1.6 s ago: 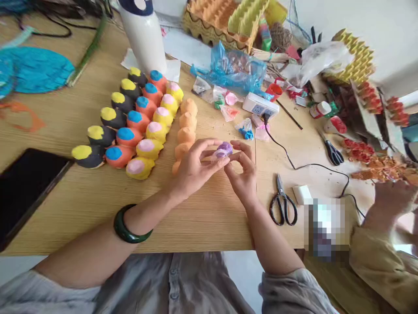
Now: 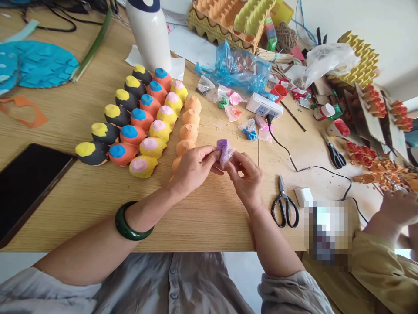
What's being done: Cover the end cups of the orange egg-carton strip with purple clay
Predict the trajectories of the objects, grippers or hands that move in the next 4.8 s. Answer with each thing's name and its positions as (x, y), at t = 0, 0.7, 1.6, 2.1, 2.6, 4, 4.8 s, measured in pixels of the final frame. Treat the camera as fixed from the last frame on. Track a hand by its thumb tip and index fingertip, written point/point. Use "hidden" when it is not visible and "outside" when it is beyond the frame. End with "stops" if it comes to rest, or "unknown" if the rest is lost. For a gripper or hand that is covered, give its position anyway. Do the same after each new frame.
small piece of purple clay: hidden hidden (244, 161) (244, 156) (244, 151) (236, 156) (242, 158)
left hand: (227, 150)/(223, 162) (225, 157)/(221, 170) (220, 151)/(218, 163) (225, 148)/(227, 152) (221, 147)/(223, 151) (221, 151)/(223, 158) (220, 148)/(221, 155)
right hand: (225, 161)/(223, 155) (223, 161)/(224, 161) (238, 156)/(240, 158) (243, 149)/(238, 150) (239, 155)/(239, 141) (234, 156)/(233, 156) (234, 159)/(234, 157)

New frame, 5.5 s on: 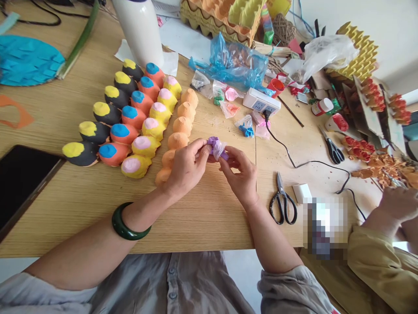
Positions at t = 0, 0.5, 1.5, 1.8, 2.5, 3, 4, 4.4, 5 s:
purple clay in clear plastic wrapper: (216, 147) (215, 147) (215, 147) (215, 148) (218, 147) (221, 147) (211, 165) (213, 159) (212, 159)
small piece of purple clay: (225, 156) (229, 158) (234, 149) (240, 157) hidden hidden hidden hidden hidden
right hand: (219, 159)/(220, 150) (225, 160)/(225, 156) (234, 151)/(228, 144) (236, 161)/(236, 159) (246, 144)/(235, 156) (225, 149)/(227, 166) (216, 161)/(224, 177) (220, 157)/(218, 170) (219, 156)/(223, 164)

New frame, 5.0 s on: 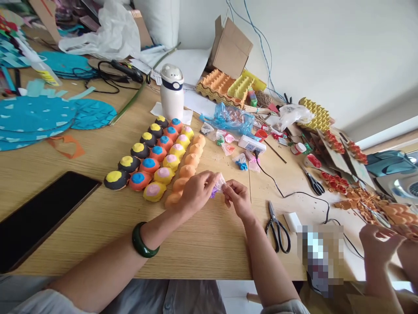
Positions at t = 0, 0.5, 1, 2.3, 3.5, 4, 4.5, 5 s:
purple clay in clear plastic wrapper: (217, 186) (235, 149) (232, 145) stops
small piece of purple clay: hidden hidden (220, 176) (198, 171) (212, 189) (211, 187) (210, 186) (209, 184)
pale orange egg-carton strip: (188, 166) (190, 162) (200, 172) stops
left hand: (219, 172)/(215, 185) (192, 190)/(198, 178) (206, 201)/(211, 190) (198, 173)/(202, 161) (206, 191)/(223, 177) (202, 188)/(223, 176) (207, 192)/(224, 178) (209, 189)/(220, 172)
right hand: (221, 184)/(223, 191) (242, 146)/(246, 152) (219, 169)/(216, 177) (233, 167)/(211, 175) (209, 190)/(218, 202) (210, 191)/(217, 200) (211, 192)/(217, 200) (211, 186)/(208, 187)

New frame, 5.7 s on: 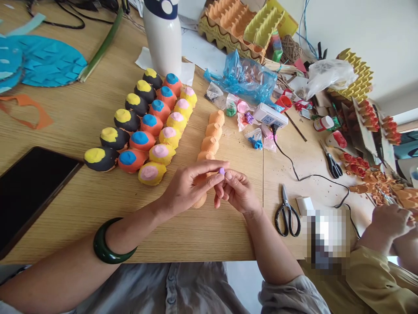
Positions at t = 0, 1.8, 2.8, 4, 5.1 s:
small piece of purple clay: (221, 171) (232, 163) (221, 171) (217, 167) (229, 177)
left hand: (225, 176)/(230, 165) (106, 109)/(100, 100) (220, 172)/(224, 170) (216, 168)/(220, 167) (227, 184)/(228, 188)
right hand: (226, 172)/(221, 187) (234, 163)/(227, 163) (226, 170)/(219, 180) (228, 166)/(224, 170) (232, 165)/(221, 159)

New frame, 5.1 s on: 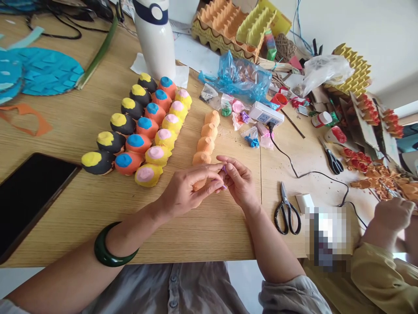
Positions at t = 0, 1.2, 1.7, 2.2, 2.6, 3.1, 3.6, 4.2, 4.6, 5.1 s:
small piece of purple clay: (223, 175) (220, 181) (217, 172) (212, 164) (214, 170) (214, 170) (214, 171) (216, 169) (215, 171) (212, 169)
left hand: (221, 182)/(223, 186) (217, 171)/(203, 190) (216, 173)/(216, 173) (210, 166)/(213, 163) (210, 169)/(217, 169) (213, 172)/(218, 164) (215, 173)/(220, 164) (218, 177)/(221, 164) (215, 171)/(219, 170) (215, 171)/(215, 170)
right hand: (226, 163)/(215, 158) (210, 185)/(211, 178) (223, 167)/(217, 178) (222, 173)/(212, 162) (223, 167)/(207, 163) (217, 169)/(215, 174) stops

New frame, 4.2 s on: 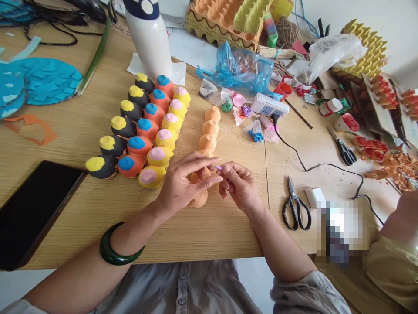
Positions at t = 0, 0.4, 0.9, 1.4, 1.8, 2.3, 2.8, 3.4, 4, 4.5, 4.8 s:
small piece of purple clay: (218, 167) (217, 169) (215, 167) (217, 169) (215, 166) (216, 163) (217, 166) (220, 177) (217, 178) stops
pale orange egg-carton strip: (206, 151) (206, 151) (206, 151) (206, 151) (206, 151) (206, 151) (209, 134) (213, 133) (211, 133) stops
left hand: (221, 175)/(223, 162) (218, 170)/(221, 168) (217, 170)/(218, 169) (218, 168)/(216, 168) (219, 167)/(217, 163) (202, 200)/(198, 168) (212, 184)/(197, 153) (205, 176)/(207, 147) (208, 179)/(206, 145) (208, 173)/(206, 148) (207, 170)/(205, 148)
right hand: (223, 166)/(217, 177) (220, 168)/(215, 174) (220, 168)/(217, 175) (218, 168)/(217, 175) (219, 166)/(218, 175) (219, 163)/(218, 170) (219, 167)/(219, 171) (221, 179)/(221, 181) (217, 181)/(215, 181) (214, 181)/(211, 181) (212, 181)/(211, 181)

